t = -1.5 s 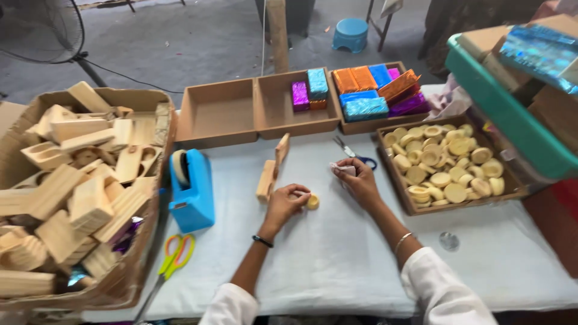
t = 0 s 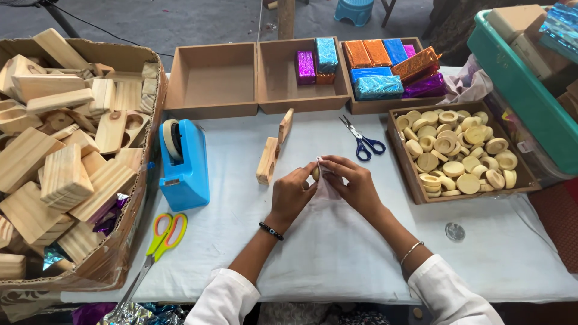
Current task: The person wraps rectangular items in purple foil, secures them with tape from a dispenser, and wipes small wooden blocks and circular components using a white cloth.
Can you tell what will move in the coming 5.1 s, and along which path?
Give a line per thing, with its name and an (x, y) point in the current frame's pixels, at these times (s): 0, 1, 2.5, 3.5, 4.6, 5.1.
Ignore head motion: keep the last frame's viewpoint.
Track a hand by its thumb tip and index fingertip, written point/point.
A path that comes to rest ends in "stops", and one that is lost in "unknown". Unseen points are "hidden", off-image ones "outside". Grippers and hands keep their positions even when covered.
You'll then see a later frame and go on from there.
white cloth: (323, 183) (327, 180) (332, 193) (337, 167) (339, 190) (336, 188)
wooden block with two round holes: (267, 161) (267, 161) (257, 152) (266, 145) (266, 145) (269, 142)
small wooden disc: (316, 168) (320, 174) hidden (275, 138) stops
left hand: (319, 184)/(316, 162) (323, 178)/(322, 168) (279, 128)/(278, 129) (334, 164)/(338, 169) (275, 120)/(270, 111) (264, 142)/(263, 136)
right hand: (327, 176)/(321, 161) (326, 171)/(324, 159) (328, 179)/(323, 177) (347, 172)/(345, 157) (337, 171)/(333, 172) (336, 173)/(332, 171)

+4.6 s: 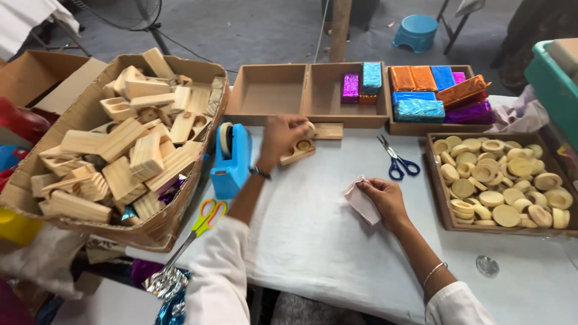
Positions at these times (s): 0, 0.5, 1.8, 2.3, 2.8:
white cloth: (362, 201) (359, 198) (404, 175) (404, 175) hidden
wooden block with two round holes: (297, 152) (303, 148) (299, 185) (321, 181) (332, 143)
left hand: (308, 127)/(305, 119) (297, 147)/(297, 142) (299, 197)/(299, 149) (246, 152)/(268, 140) (263, 266)/(269, 259)
right hand: (361, 181)/(357, 182) (359, 183)/(356, 181) (302, 181)/(292, 168) (272, 182)/(282, 152) (294, 146)/(296, 134)

